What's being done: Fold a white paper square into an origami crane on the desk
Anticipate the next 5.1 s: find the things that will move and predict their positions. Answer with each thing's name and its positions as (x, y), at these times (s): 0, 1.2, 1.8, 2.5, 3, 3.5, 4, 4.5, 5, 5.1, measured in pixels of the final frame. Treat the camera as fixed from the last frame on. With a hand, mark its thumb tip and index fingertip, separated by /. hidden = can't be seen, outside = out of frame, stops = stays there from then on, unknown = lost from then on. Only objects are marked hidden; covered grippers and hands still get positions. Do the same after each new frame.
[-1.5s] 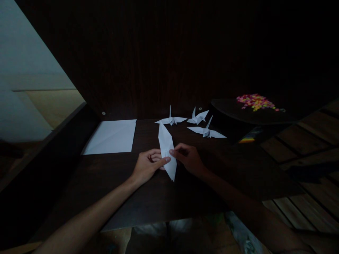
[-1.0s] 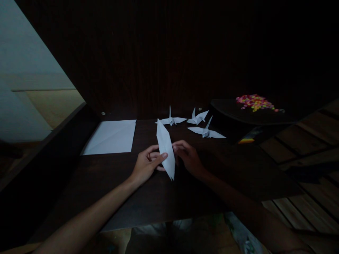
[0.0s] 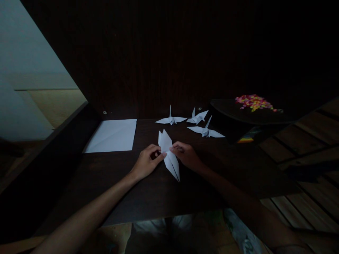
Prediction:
partly folded white origami paper: (168, 155) (166, 162) (165, 162) (168, 161) (167, 161) (167, 163) (167, 164) (167, 163) stops
left hand: (166, 154)/(164, 154) (163, 157)/(162, 159) (161, 157)/(163, 157) (164, 159)/(163, 160) (163, 160)/(165, 160) (163, 165)/(165, 163) (165, 172)/(165, 163) (167, 173)/(169, 158) (174, 181)/(169, 159) (174, 182)/(169, 158)
right hand: (171, 149)/(172, 152) (170, 158)/(171, 160) (170, 158)/(167, 155) (172, 159)/(174, 159) (172, 160)/(171, 160) (174, 165)/(170, 164) (170, 172)/(171, 165) (170, 173)/(172, 167) (175, 168)/(170, 164) (176, 167)/(170, 163)

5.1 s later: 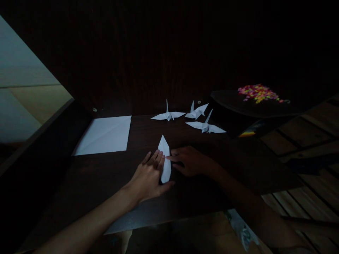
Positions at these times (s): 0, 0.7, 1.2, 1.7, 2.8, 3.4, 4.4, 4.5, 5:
partly folded white origami paper: (165, 160) (165, 157) (165, 151) (165, 155) (166, 160) (167, 170) (167, 168) stops
left hand: (172, 182)/(166, 158) (160, 165)/(167, 152) (162, 161)/(162, 146) (165, 155)/(164, 156) (165, 157)/(162, 159) (163, 161)/(160, 164) (165, 158)/(163, 161) (165, 159)/(164, 161) (168, 163)/(164, 162)
right hand: (174, 167)/(168, 162) (167, 156)/(165, 150) (168, 145)/(170, 140) (165, 155)/(168, 155) (168, 155)/(170, 153) (173, 161)/(167, 163) (169, 159)/(167, 151) (168, 156)/(167, 153) (168, 152)/(168, 158)

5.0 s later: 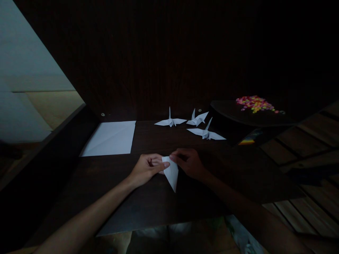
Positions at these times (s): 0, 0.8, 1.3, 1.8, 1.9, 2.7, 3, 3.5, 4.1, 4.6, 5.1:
partly folded white origami paper: (171, 171) (170, 169) (170, 180) (167, 161) (165, 155) (166, 158) (164, 156) (168, 154) (165, 153) (167, 155) (167, 158)
left hand: (171, 166)/(167, 165) (168, 162)/(166, 166) (165, 167)/(164, 174) (159, 154)/(159, 159) (159, 152)/(160, 157) (166, 159)/(165, 156) (165, 157)/(165, 154) (162, 156)/(163, 153) (165, 158)/(162, 155) (165, 158)/(159, 150) (164, 158)/(161, 151)
right hand: (171, 156)/(171, 161) (169, 160)/(175, 165) (166, 165)/(169, 171) (171, 156)/(165, 150) (171, 160)/(168, 149) (170, 159)/(165, 152) (172, 157)/(165, 152) (173, 159)/(166, 148) (171, 156)/(169, 147) (173, 149)/(169, 153) (172, 159)/(169, 157)

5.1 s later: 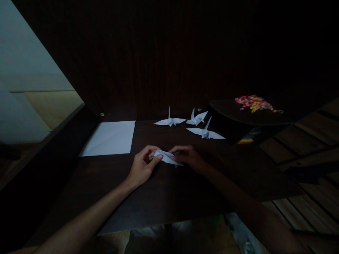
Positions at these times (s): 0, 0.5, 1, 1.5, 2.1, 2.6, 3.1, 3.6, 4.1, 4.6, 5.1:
partly folded white origami paper: (167, 157) (167, 157) (166, 157) (166, 157) (168, 165) (166, 160) (164, 154) (162, 157) (166, 162) (166, 155) (168, 156)
left hand: (163, 157)/(160, 151) (162, 158)/(161, 152) (163, 159)/(156, 149) (165, 160)/(162, 154) (166, 162)/(166, 157) (165, 156)/(163, 157) (164, 156)/(161, 154) (163, 157)/(166, 158) (170, 166)/(166, 172) (167, 159)/(164, 168) (169, 161)/(168, 157)
right hand: (171, 158)/(168, 156) (170, 164)/(165, 156) (169, 168)/(168, 158) (171, 159)/(172, 160) (169, 159)/(165, 152) (166, 167)/(165, 156) (170, 155)/(172, 161) (169, 157)/(169, 161) (172, 151)/(178, 156) (173, 153)/(175, 156) (172, 153)/(175, 158)

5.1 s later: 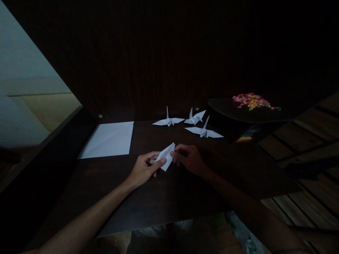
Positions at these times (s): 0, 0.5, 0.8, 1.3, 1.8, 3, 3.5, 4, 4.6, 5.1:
partly folded white origami paper: (166, 157) (167, 156) (165, 157) (165, 157) (165, 157) (163, 156) (164, 152) (164, 149) (167, 146) (167, 147)
left hand: (167, 161)/(167, 157) (161, 156)/(160, 152) (161, 159)/(163, 155) (163, 161)/(164, 162) (163, 162)/(164, 163) (161, 155)/(156, 153) (164, 158)/(162, 154) (164, 160)/(163, 158) (165, 160)/(161, 149) (165, 159)/(161, 151)
right hand: (171, 153)/(173, 158) (171, 153)/(171, 159) (168, 157)/(167, 160) (169, 154)/(168, 154) (169, 159)/(168, 154) (165, 160)/(168, 155) (167, 158)/(170, 153) (168, 160)/(170, 153) (169, 159)/(168, 156) (168, 159)/(166, 158)

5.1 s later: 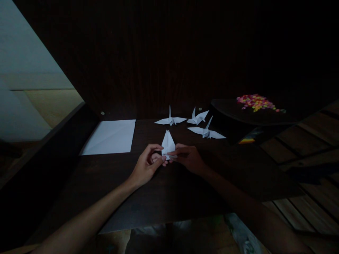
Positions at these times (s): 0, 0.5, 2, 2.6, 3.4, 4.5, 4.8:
partly folded white origami paper: (168, 146) (167, 151) (166, 154) (167, 156) (167, 159) (166, 153) (165, 153)
left hand: (166, 158)/(163, 151) (162, 158)/(163, 157) (168, 160)/(159, 147) (168, 163)/(162, 143) (170, 165)/(159, 137) (167, 161)/(166, 152) (166, 160)/(166, 155)
right hand: (170, 158)/(168, 158) (172, 158)/(169, 158) (169, 159)/(173, 148) (169, 161)/(171, 147) (169, 163)/(168, 157) (168, 160)/(167, 155) (167, 160)/(164, 156)

